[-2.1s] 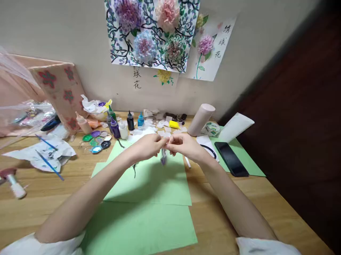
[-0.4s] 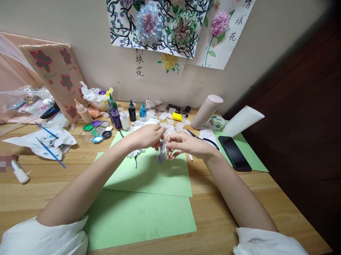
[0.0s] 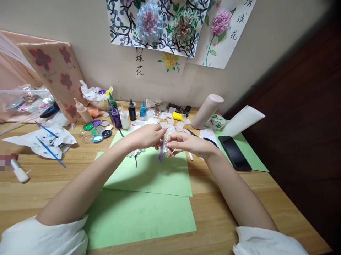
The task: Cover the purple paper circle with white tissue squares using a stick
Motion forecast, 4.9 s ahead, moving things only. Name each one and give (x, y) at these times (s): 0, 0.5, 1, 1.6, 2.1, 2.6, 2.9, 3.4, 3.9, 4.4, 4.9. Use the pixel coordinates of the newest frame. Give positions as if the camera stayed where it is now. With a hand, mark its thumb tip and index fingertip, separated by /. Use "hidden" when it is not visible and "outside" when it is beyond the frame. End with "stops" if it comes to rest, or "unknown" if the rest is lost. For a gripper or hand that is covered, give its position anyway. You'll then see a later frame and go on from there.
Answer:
clear plastic bag of purple clay: (162, 150) (162, 150) (162, 152) (172, 144) (175, 122) (174, 124) (174, 129) (172, 139) (163, 154) (181, 133) (176, 135)
left hand: (168, 131)/(162, 142) (171, 132)/(162, 144) (168, 142)/(161, 147) (174, 137)/(169, 140) (182, 147)/(176, 112) (175, 133)/(176, 118) (180, 139)/(176, 126) (181, 149)/(184, 131) (188, 147)/(181, 139) (180, 131)/(172, 142) (182, 127)/(178, 143)
right hand: (167, 145)/(168, 149) (166, 143)/(170, 147) (168, 145)/(170, 148) (176, 138)/(177, 146) (186, 125)/(188, 134) (189, 125)/(195, 129) (183, 134)/(181, 124) (183, 143)/(174, 140) (179, 146)/(174, 141) (178, 139)/(179, 131) (179, 138)/(178, 131)

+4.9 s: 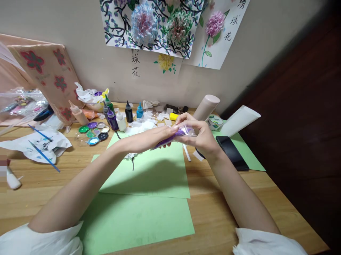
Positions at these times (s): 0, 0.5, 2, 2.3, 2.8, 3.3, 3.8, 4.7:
clear plastic bag of purple clay: (172, 137) (172, 132) (169, 131) (167, 138) (164, 144) stops
piece of purple clay: hidden hidden (236, 102) (201, 115) (185, 134) (183, 124) (174, 127) (182, 127)
left hand: (177, 129)/(174, 145) (174, 143)/(175, 146) (174, 134)/(165, 144) (168, 146)/(170, 136) (189, 140)/(193, 124) (184, 122)/(181, 119) (185, 127)/(185, 125) (186, 128)/(191, 130)
right hand: (174, 140)/(174, 133) (176, 137)/(177, 131) (223, 104)/(223, 103) (202, 113)/(193, 113) (183, 133)/(178, 134) (189, 121)/(174, 123) (176, 135)/(179, 124) (183, 134)/(181, 123)

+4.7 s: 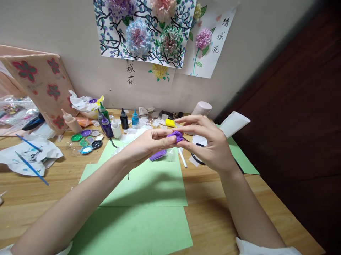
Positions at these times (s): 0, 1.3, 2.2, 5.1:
clear plastic bag of purple clay: (159, 154) (159, 154) (165, 126) (160, 134)
piece of purple clay: (176, 136) (148, 108) (144, 113) hidden
left hand: (179, 137)/(184, 138) (150, 106)/(154, 104) (145, 106)/(144, 110) (164, 138)/(173, 131)
right hand: (177, 142)/(174, 132) (174, 142)/(177, 143) (180, 123)/(183, 130) (141, 166)/(140, 135)

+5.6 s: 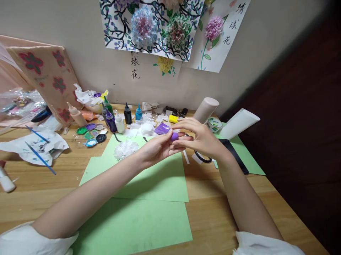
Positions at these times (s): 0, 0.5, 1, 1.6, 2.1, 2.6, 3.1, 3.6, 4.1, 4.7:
clear plastic bag of purple clay: (163, 129) (163, 129) (163, 129) (163, 129) (169, 132) (171, 132) (174, 132) (177, 131) (174, 127) (174, 129)
piece of purple clay: (174, 136) (180, 134) (176, 135) (219, 107) hidden hidden hidden hidden hidden hidden
small scrap of purple clay: hidden hidden hidden (155, 113) (158, 128) hidden hidden hidden hidden hidden
left hand: (172, 131)/(185, 135) (182, 134)/(183, 135) (185, 136)/(184, 140) (157, 113)/(159, 115) (160, 126)/(167, 123) (167, 126)/(170, 128) (171, 142)/(174, 132) (174, 141)/(176, 128) (178, 138)/(177, 124) (181, 133)/(178, 114)
right hand: (173, 142)/(170, 131) (182, 138)/(175, 126) (182, 137)/(178, 137) (218, 110)/(215, 106) (179, 138)/(180, 138) (180, 135)/(179, 135) (181, 133)/(180, 133) (182, 131)/(184, 132) (183, 126)/(177, 127) (192, 121)/(187, 119)

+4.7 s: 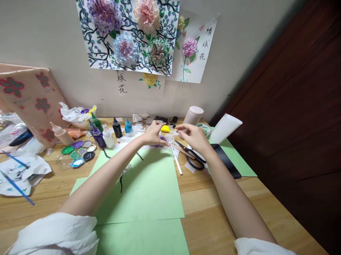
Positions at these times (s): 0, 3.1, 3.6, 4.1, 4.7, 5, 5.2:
clear plastic bag of purple clay: (164, 140) (157, 142) stops
left hand: (171, 144)/(168, 125) (106, 175)/(126, 169) unknown

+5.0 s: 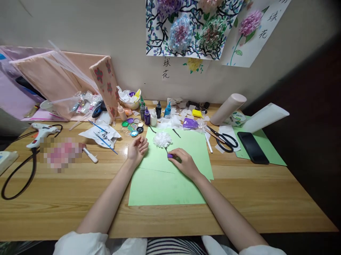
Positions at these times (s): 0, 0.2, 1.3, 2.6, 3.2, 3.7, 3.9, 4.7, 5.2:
left hand: (141, 136)/(139, 142) (138, 135)/(136, 140) (152, 142)/(148, 149) (152, 142)/(146, 149) (160, 148)/(153, 154) (160, 149)/(154, 155) (161, 149)/(154, 155) (164, 152)/(156, 158) (165, 155)/(160, 161)
right hand: (170, 159)/(167, 155) (170, 159)/(166, 155) (174, 165)/(166, 155) (181, 165)/(177, 151) (175, 168)/(170, 156) (176, 166)/(171, 156) (178, 168)/(173, 155) (177, 179)/(171, 162) (178, 179)/(172, 162)

